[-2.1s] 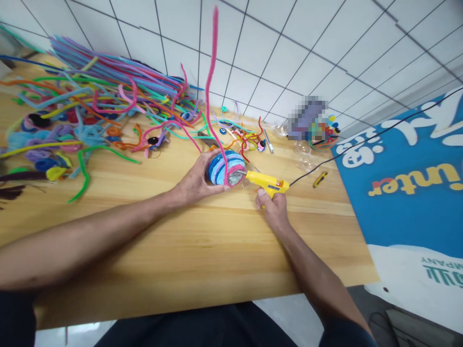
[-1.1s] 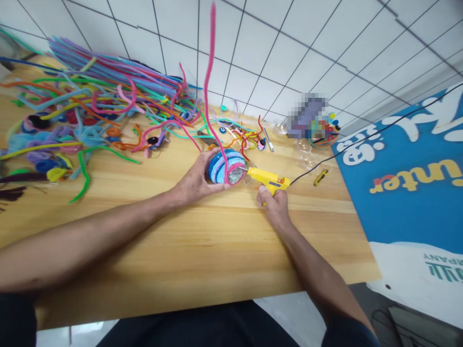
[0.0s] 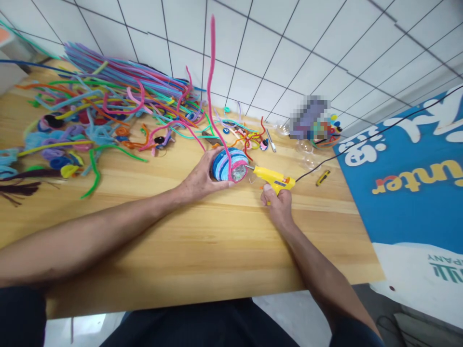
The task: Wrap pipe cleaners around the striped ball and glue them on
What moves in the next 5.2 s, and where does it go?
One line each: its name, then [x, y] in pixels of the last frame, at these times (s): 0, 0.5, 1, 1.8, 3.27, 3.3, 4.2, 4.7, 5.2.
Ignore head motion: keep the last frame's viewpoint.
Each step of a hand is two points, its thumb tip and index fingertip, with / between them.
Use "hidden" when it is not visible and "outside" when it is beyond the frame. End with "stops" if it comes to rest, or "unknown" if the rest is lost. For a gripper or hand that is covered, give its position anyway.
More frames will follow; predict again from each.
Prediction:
long pink pipe cleaner: [209, 96] [209, 94] [208, 93] [209, 97] [242, 93] [243, 93] [311, 155] [318, 157] [318, 157]
yellow hot glue gun: [275, 180] [273, 180] [272, 181] [293, 170] [303, 168] stops
left hand: [233, 187]/[224, 148] [233, 188]/[225, 148] [232, 187]/[225, 148] [234, 187]/[225, 148] [235, 185]/[235, 150] stops
right hand: [261, 182]/[264, 197] [259, 183]/[264, 198] [257, 185]/[264, 200] [283, 172]/[282, 189] [231, 173]/[235, 160] [229, 174]/[234, 161] [238, 174]/[244, 173] stops

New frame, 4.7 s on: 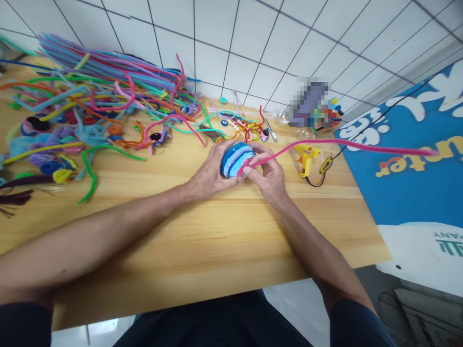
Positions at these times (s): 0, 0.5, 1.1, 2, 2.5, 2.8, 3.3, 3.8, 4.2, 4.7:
long pink pipe cleaner: [326, 142] [325, 141] [324, 131] [325, 143] [315, 152] [308, 161] [306, 164] stops

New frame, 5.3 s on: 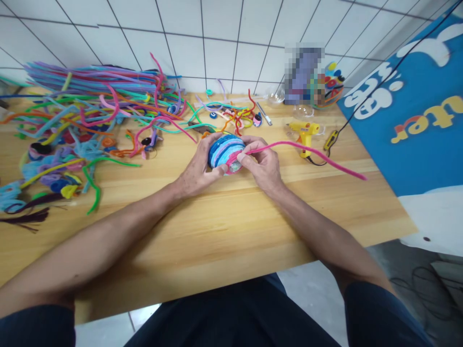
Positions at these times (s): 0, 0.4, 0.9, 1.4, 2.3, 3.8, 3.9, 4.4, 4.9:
long pink pipe cleaner: [297, 145] [297, 144] [297, 150] [292, 152] [295, 140] [264, 158] [264, 159] [261, 162] [261, 164]
left hand: [229, 173]/[221, 136] [229, 173]/[220, 136] [230, 166]/[219, 140] [227, 166]/[216, 138] [231, 164]/[213, 139] [226, 162]/[211, 137] [226, 161]/[210, 137] [223, 158]/[209, 137] [223, 157]/[209, 137]
right hand: [235, 155]/[240, 156] [235, 155]/[240, 156] [233, 158]/[237, 158] [233, 156]/[239, 157] [233, 155]/[239, 156] [239, 155]/[233, 155] [239, 154]/[233, 156] [237, 158]/[227, 159] [239, 158]/[226, 158]

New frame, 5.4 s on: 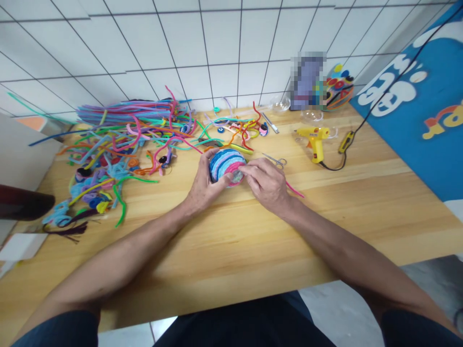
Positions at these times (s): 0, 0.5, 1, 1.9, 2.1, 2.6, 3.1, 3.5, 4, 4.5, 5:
long pink pipe cleaner: [271, 174] [235, 168] stops
left hand: [234, 176]/[218, 151] [235, 179]/[220, 149] [237, 178]/[219, 150] [232, 171]/[214, 147] [231, 171]/[215, 148] [231, 172]/[218, 150] [229, 168]/[220, 151] [233, 168]/[220, 150] [227, 166]/[223, 149] [233, 178]/[224, 149] [235, 183]/[225, 147]

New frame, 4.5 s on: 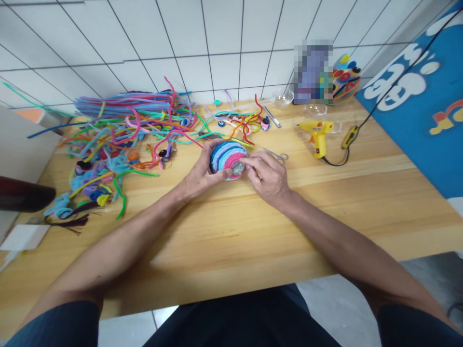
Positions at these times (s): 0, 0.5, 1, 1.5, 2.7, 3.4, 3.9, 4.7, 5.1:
long pink pipe cleaner: [234, 162] [234, 159] [234, 159] [234, 160] [236, 164] [234, 160] [247, 160] [255, 162] [261, 158]
left hand: [233, 172]/[224, 142] [236, 177]/[226, 141] [240, 180]/[223, 140] [233, 168]/[223, 143] [233, 170]/[223, 144] [232, 165]/[220, 143] [235, 168]/[223, 144] stops
right hand: [250, 163]/[235, 161] [250, 163]/[235, 160] [250, 163]/[236, 160] [249, 163]/[235, 162] [251, 164]/[236, 167] [245, 169]/[232, 163] [245, 172]/[235, 163] [242, 172]/[231, 163] [241, 172]/[230, 165]

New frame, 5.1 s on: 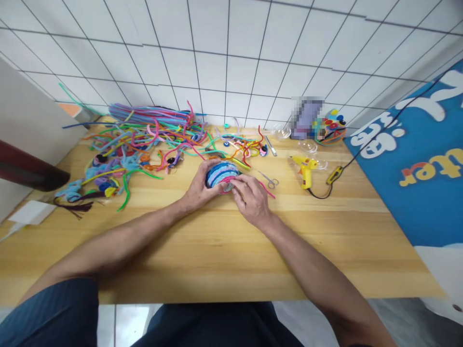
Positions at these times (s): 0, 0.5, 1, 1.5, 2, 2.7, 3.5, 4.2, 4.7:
long pink pipe cleaner: [253, 180] [248, 178] [248, 179] [249, 178] [251, 178] [247, 178] [232, 180] [233, 181] [245, 185]
right hand: [234, 189]/[226, 181] [227, 191]/[228, 177] [227, 189]/[229, 175] [230, 188]/[233, 172] [230, 188]/[229, 174] [235, 184]/[229, 176] [242, 183]/[231, 182] [237, 184]/[231, 184] [249, 173]/[251, 179]

